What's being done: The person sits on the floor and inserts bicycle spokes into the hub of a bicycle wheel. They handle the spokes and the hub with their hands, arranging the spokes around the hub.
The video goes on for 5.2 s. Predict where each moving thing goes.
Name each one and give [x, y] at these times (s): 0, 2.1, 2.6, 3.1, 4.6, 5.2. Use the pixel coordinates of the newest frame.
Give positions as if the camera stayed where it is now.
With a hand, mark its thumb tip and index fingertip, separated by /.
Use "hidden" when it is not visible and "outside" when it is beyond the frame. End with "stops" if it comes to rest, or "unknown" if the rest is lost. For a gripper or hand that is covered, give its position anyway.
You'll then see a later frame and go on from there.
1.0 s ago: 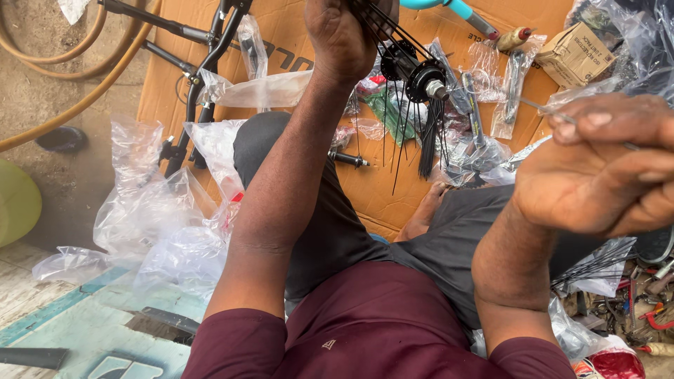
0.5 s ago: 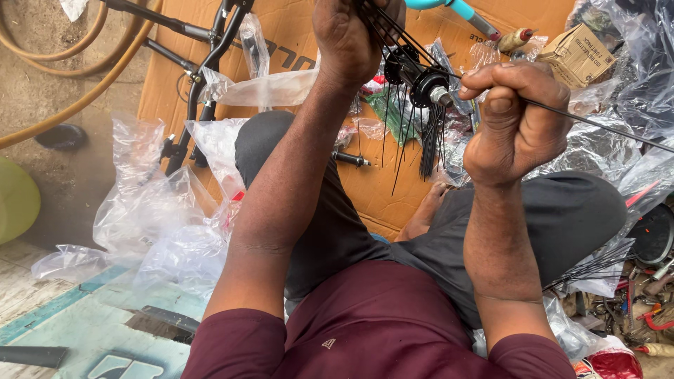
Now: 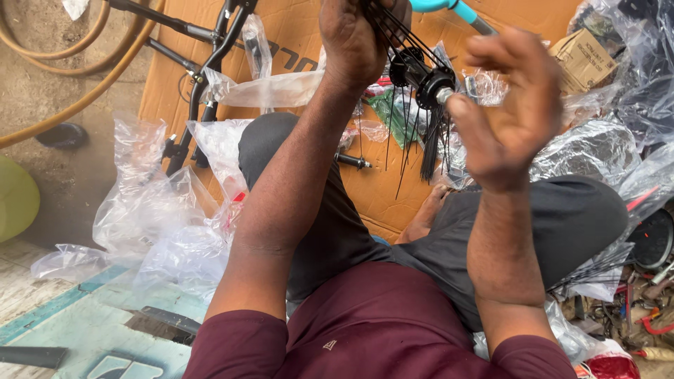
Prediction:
black bicycle hub with spokes: [423, 78] hidden hidden [415, 100] [430, 76] [430, 76]
bunch of black spokes: hidden hidden hidden [546, 43] [608, 140] [600, 137]
right hand: [459, 87]/[500, 41] [443, 112]/[445, 110] [446, 105]/[438, 108] [527, 51]/[543, 58] [649, 174]/[647, 148] [633, 164]/[628, 131]

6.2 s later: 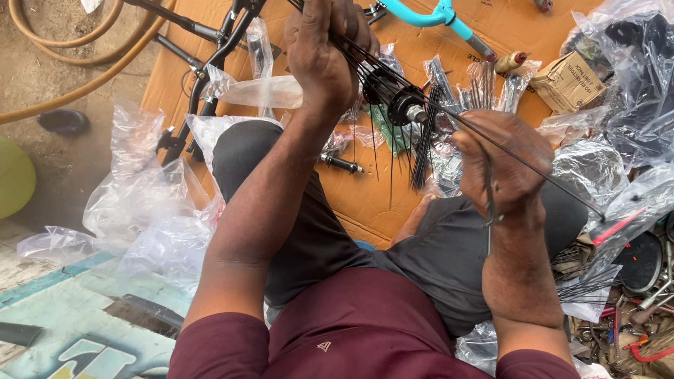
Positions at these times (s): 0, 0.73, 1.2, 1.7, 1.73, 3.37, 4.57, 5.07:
black bicycle hub with spokes: [393, 97] [391, 85] [394, 100] [381, 107] [381, 107] [394, 93] [401, 92] [412, 67]
bunch of black spokes: [484, 132] [544, 162] [571, 177] [552, 206] [553, 207] [559, 136] [502, 110] [578, 154]
left hand: outside/[337, 32] outside/[323, 17] outside/[338, 19] outside/[351, 20] outside/[352, 20] outside/[352, 16] outside/[354, 10] [329, 16]/[331, 12]
right hand: [453, 132]/[464, 121] [510, 156]/[506, 135] [540, 159]/[536, 145] [562, 232]/[556, 203] [559, 230]/[554, 203] [533, 143]/[537, 102] [454, 103]/[465, 98] [618, 193]/[602, 146]

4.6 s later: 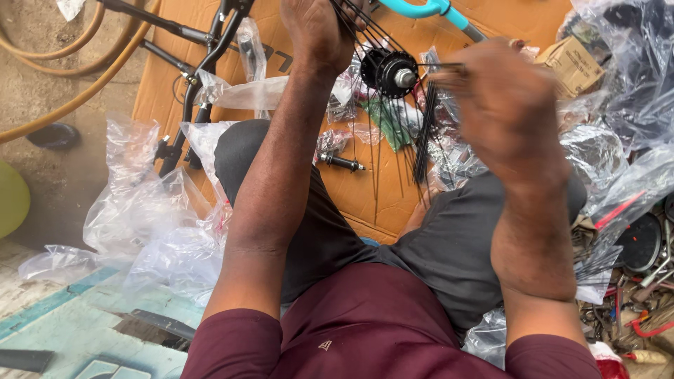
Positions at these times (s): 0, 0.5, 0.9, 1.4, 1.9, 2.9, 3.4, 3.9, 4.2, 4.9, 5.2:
black bicycle hub with spokes: [389, 72] [398, 46] [396, 39] [394, 47] [392, 48] [388, 66] [384, 59] [379, 69] [378, 72] [380, 68] [384, 77]
bunch of black spokes: [495, 74] [577, 107] [569, 94] [571, 65] [582, 72] [516, 49] [461, 55] [550, 66] [543, 51] [563, 65] [570, 84]
left hand: outside outside [303, 8]/outside [304, 7]/outside [312, 13]/[321, 4] [320, 13]/[330, 15] [309, 20]/[318, 10] [318, 2]/[322, 5] outside/[316, 8] outside/[323, 7] [338, 7]/[340, 15]
right hand: [446, 70]/[456, 65] [621, 140]/[600, 98] [589, 112]/[573, 81] [575, 68]/[566, 54] [548, 67]/[549, 60] [494, 52]/[488, 58] [434, 65]/[434, 80] [594, 57]/[566, 67] [585, 32]/[556, 58] [558, 67]/[541, 73] [626, 112]/[587, 99]

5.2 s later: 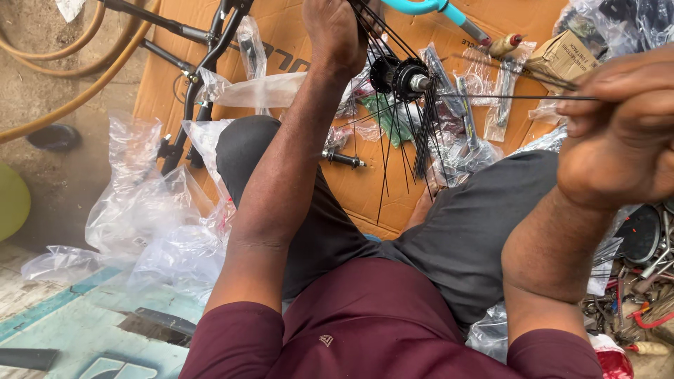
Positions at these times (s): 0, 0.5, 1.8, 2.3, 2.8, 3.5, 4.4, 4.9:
black bicycle hub with spokes: [398, 77] [393, 77] [408, 72] [409, 72] [400, 86] [391, 118] [408, 41] [383, 54]
bunch of black spokes: [590, 93] [569, 78] [547, 86] [548, 90] hidden hidden hidden hidden
left hand: [356, 4]/[358, 13] outside/[348, 16] [367, 3]/[366, 15] [363, 3]/[366, 9] outside/[364, 12] [433, 20]/[419, 63] [402, 3]/[406, 25] outside/[376, 15]
right hand: [646, 124]/[606, 108] [585, 93]/[562, 64] [583, 100]/[569, 72] [534, 103]/[521, 73] [499, 69]/[502, 33] [391, 33]/[387, 39] [427, 11]/[414, 23] [385, 37]/[399, 12]

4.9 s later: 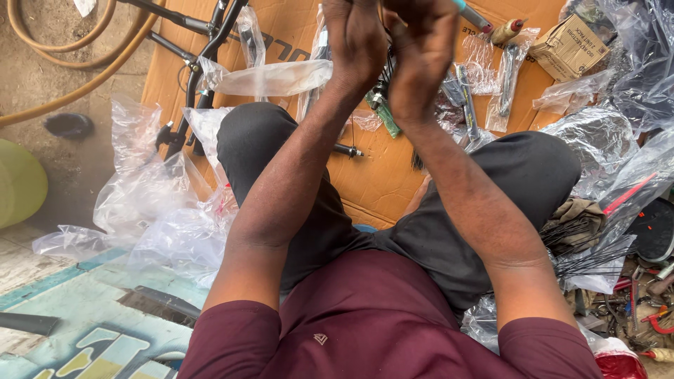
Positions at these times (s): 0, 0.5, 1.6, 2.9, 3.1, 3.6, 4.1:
black bicycle hub with spokes: [388, 47] hidden [465, 64] [528, 46] [528, 49] [529, 53] [476, 88]
left hand: outside/[380, 6] [443, 10]/outside [434, 68]/[437, 26] [474, 43]/outside [484, 40]/[480, 1] [458, 33]/[447, 30] [508, 51]/[511, 36]
right hand: [389, 29]/[401, 2] [365, 44]/[375, 20] [520, 10]/outside outside outside outside outside

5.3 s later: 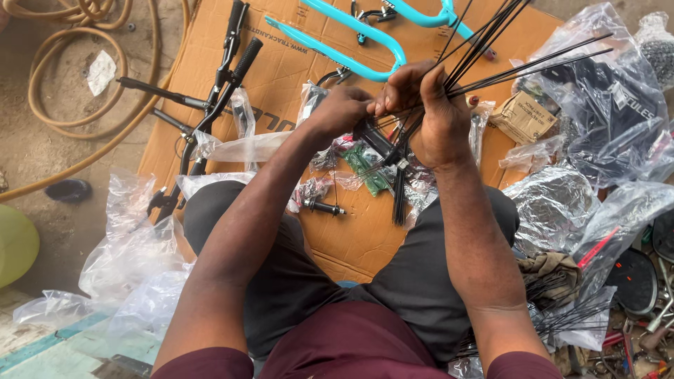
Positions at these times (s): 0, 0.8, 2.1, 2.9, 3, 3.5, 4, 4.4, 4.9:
black bicycle hub with spokes: [377, 140] [398, 122] [368, 104] [360, 92] [355, 95] [353, 99] [354, 90] hidden hidden
left hand: [378, 103]/[377, 100] [398, 129]/[399, 76] [378, 50]/[396, 28] [360, 22]/[368, 41] [350, 21]/[363, 41] [340, 26]/[358, 49] [364, 31]/[378, 30] [406, 63]/[406, 75] [433, 96]/[428, 87]
right hand: [443, 70]/[396, 82] [423, 69]/[402, 55] [448, 53]/[437, 60] [365, 112]/[383, 70] [380, 110]/[390, 85] [360, 138]/[360, 127] [374, 115]/[375, 115] [381, 90]/[396, 86] [401, 82]/[437, 33]

